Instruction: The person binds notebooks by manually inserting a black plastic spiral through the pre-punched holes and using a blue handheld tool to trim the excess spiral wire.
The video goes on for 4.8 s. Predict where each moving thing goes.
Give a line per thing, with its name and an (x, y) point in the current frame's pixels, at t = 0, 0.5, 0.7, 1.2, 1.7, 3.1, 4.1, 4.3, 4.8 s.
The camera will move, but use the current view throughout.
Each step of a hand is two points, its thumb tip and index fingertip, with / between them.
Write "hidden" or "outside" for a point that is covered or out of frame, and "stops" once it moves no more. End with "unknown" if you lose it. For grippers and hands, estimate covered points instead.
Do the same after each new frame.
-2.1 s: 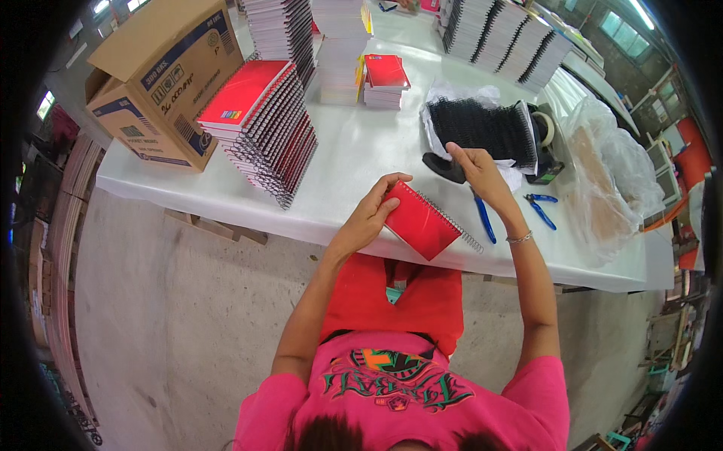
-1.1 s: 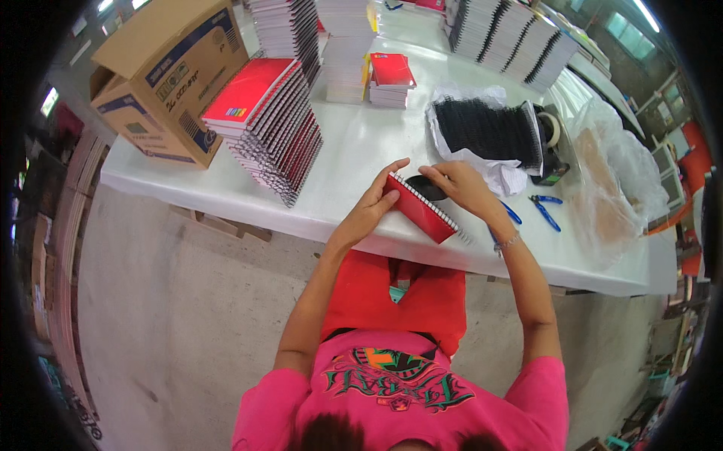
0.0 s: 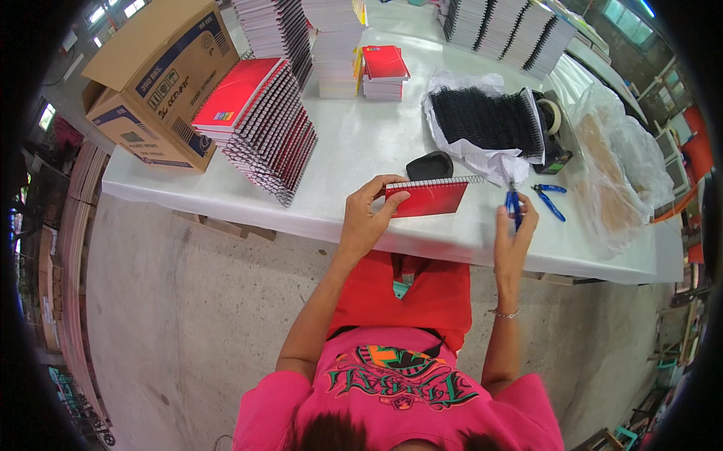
red spiral notebook: (427, 197) (427, 195) (428, 196) (426, 197) (407, 187) (251, 87) (235, 92) stops
red spiral notebook: (384, 61) (384, 61) (384, 61) (384, 61) (384, 61) (384, 61) (395, 64) (409, 61) (405, 176)
blue-handled cutters: (514, 207) (416, 224) (410, 225) (407, 230) (442, 219) (502, 199) stops
left hand: (404, 192)/(402, 187) (399, 199)/(399, 187) (398, 201)/(399, 188) (396, 206)/(397, 196) (387, 195)/(380, 183) (289, 45)/(304, 58) (317, 84)/(351, 72) (396, 161)/(422, 143) (387, 164)/(393, 156)
right hand: (500, 210)/(519, 197) (408, 242)/(431, 209) (405, 244)/(423, 212) (404, 248)/(423, 217) (439, 231)/(440, 217) (562, 343)/(619, 288) (407, 73)/(413, 77) (423, 72)/(427, 71) (459, 136)/(455, 131)

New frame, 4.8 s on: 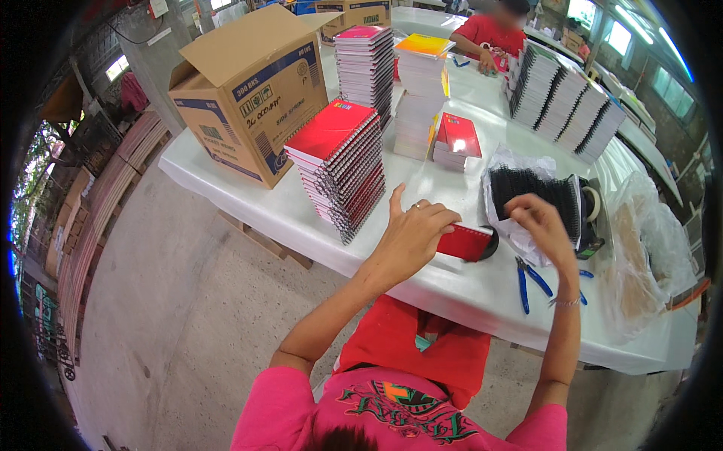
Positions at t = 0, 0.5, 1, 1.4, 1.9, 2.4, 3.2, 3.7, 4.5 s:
red spiral notebook: (461, 242) (445, 264) (445, 266) (445, 263) (445, 262) (445, 259) (443, 256) (439, 255) (449, 260)
black rubber pad: (486, 242) (486, 242) (486, 242) (486, 242) (486, 242) (486, 242) (486, 242) (477, 261) (499, 249)
black spiral coil: hidden hidden (544, 200) (548, 212) (501, 278) (491, 274) (490, 277) (483, 296) (481, 290)
left hand: (448, 228)/(454, 222) (462, 277)/(459, 257) (476, 284)/(452, 264) (476, 277)/(455, 264) (476, 279)/(453, 263) (473, 274)/(455, 256) (444, 261)/(423, 233) (447, 268)/(428, 228) (455, 273)/(438, 215)
right hand: (513, 215)/(510, 210) (547, 208)/(547, 194) (545, 199)/(549, 184) (542, 212)/(540, 201) (497, 280)/(490, 268) (487, 278)/(486, 274) (485, 260)/(484, 249) (485, 273)/(494, 273) (495, 267)/(509, 260)

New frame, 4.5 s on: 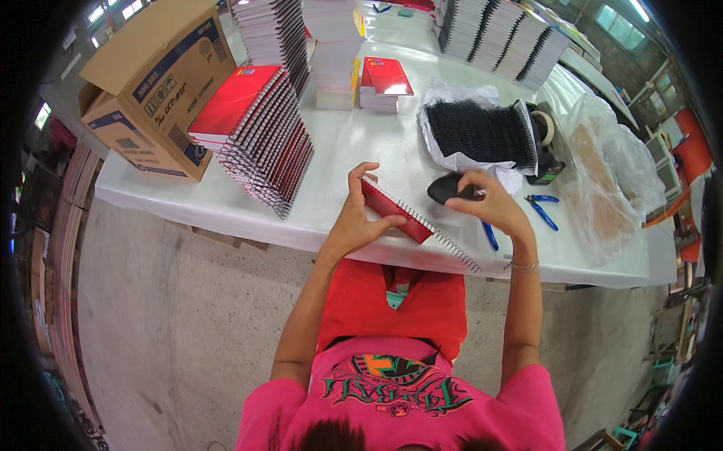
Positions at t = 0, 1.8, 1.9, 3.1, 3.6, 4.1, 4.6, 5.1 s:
red spiral notebook: (396, 212) (411, 220) (411, 217) (412, 206) (418, 208) (397, 176) (227, 91) (245, 96)
black rubber pad: (450, 189) (418, 196) (418, 192) (430, 186) stops
blue-handled cutters: (489, 231) (489, 231) (489, 231) (408, 227) (388, 229) (472, 223) (509, 201) (509, 207)
black spiral coil: (439, 237) (422, 220) (423, 219) (421, 196) (425, 197) (395, 155) (260, 101) (263, 101)
left hand: (407, 225)/(374, 166) (398, 209)/(401, 174) (399, 210)/(401, 175) (383, 203)/(387, 190) (376, 208)/(389, 192) (356, 181)/(352, 152) (186, 96)/(181, 97) (199, 108)/(200, 112)
right hand: (449, 210)/(462, 198) (425, 210)/(432, 208) (426, 206)/(433, 205) (401, 234)/(416, 211) (380, 234)/(391, 213) (460, 215)/(463, 204) (495, 183)/(497, 177) (435, 118)/(436, 112)

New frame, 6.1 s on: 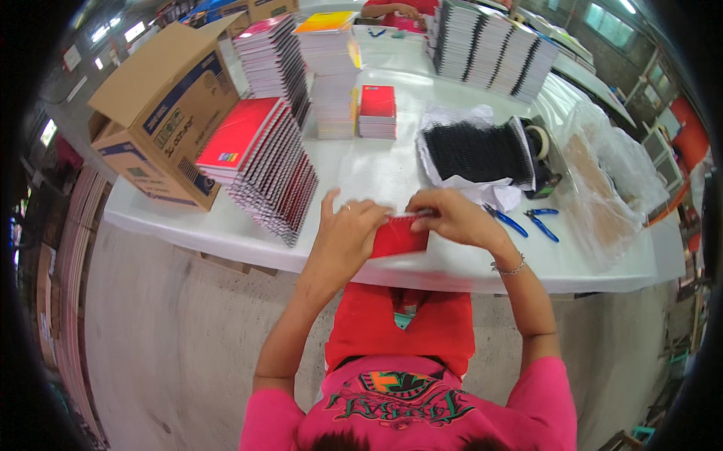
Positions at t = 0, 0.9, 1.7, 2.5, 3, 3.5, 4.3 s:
black rubber pad: (429, 208) (429, 208) (429, 208) (429, 208) (429, 208) (430, 215) (447, 220)
black spiral coil: hidden (476, 134) (462, 228) (447, 237) (448, 230) (459, 260) (459, 266)
left hand: (380, 218)/(386, 204) (424, 251)/(396, 230) (432, 243)/(400, 227) (431, 242)/(400, 228) (404, 230)/(385, 205) (407, 252)/(377, 224) (410, 252)/(384, 221)
right hand: (417, 220)/(417, 207) (471, 129)/(472, 127) (452, 234)/(447, 224) (443, 236)/(440, 236) (437, 227)/(439, 224) (437, 230)/(443, 223) (442, 246)/(456, 222)

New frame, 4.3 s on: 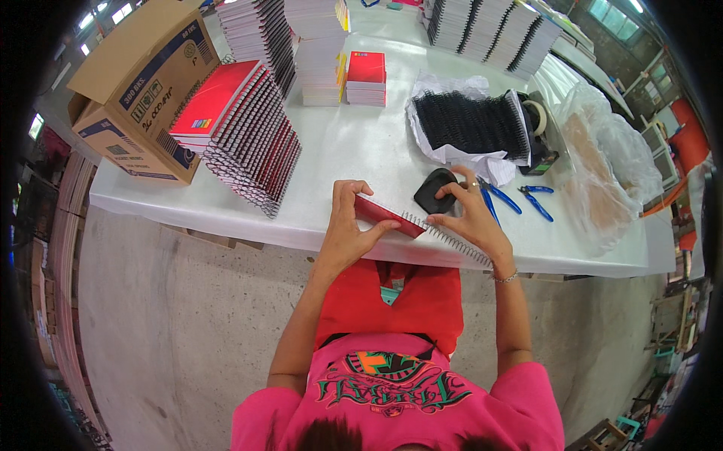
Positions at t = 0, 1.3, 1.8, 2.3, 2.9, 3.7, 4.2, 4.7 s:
red spiral notebook: (389, 215) (412, 231) (410, 204) (416, 223) (417, 219) (412, 210) stops
black rubber pad: (436, 192) (450, 181) (447, 175) (452, 177) (460, 183) (457, 181) (448, 201) (435, 188)
black spiral coil: (448, 240) (441, 221) (445, 212) (419, 228) (421, 219) (451, 225) (448, 233) (442, 226)
left hand: (397, 225)/(368, 191) (388, 203)/(386, 188) (386, 175)/(393, 153) (399, 201)/(406, 182) (401, 185)/(385, 187) (399, 207)/(401, 182) (405, 214)/(386, 169) (405, 212)/(385, 162)
right hand: (430, 219)/(445, 194) (449, 192)/(463, 190) (450, 185)/(457, 187) (444, 195)/(457, 187) (438, 247)/(437, 219) (447, 201)/(457, 170) (481, 207)/(481, 206) (453, 193)/(451, 199)

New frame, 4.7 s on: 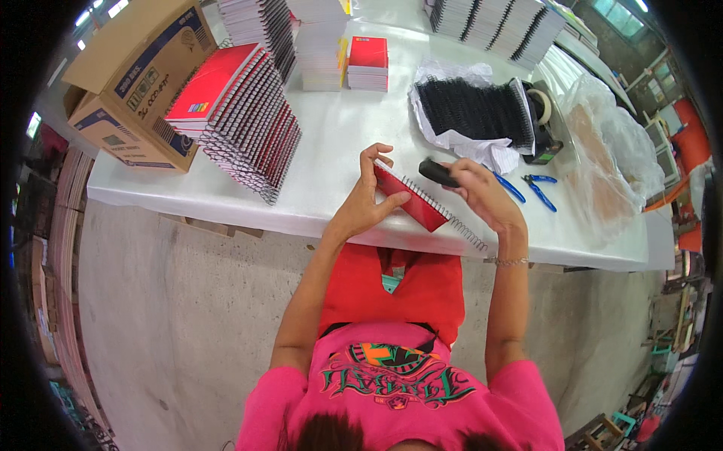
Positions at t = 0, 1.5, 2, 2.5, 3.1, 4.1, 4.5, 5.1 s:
red spiral notebook: (410, 197) (411, 194) (409, 178) (413, 182) (416, 184) (404, 181) (217, 52) (206, 72)
black rubber pad: (439, 174) (409, 168) (443, 171) stops
blue-handled cutters: (506, 186) (506, 186) (506, 186) (510, 184) (389, 209) (403, 230) (501, 183) (511, 192)
black spiral coil: (445, 213) (424, 192) (412, 166) (413, 170) (412, 174) (401, 168) (194, 22) (225, 66)
left hand: (407, 199)/(387, 148) (407, 195)/(397, 145) (398, 177)/(382, 154) (388, 179)/(387, 166) (380, 184)/(386, 173) (376, 184)/(374, 173) (167, 55)/(158, 56) (241, 22)/(260, 34)
right hand: (456, 180)/(454, 185) (420, 177)/(419, 178) (455, 176)/(469, 151) (491, 188)/(511, 169) (381, 227)/(396, 192) (408, 218)/(396, 207) (499, 186)/(503, 168) (451, 120)/(448, 116)

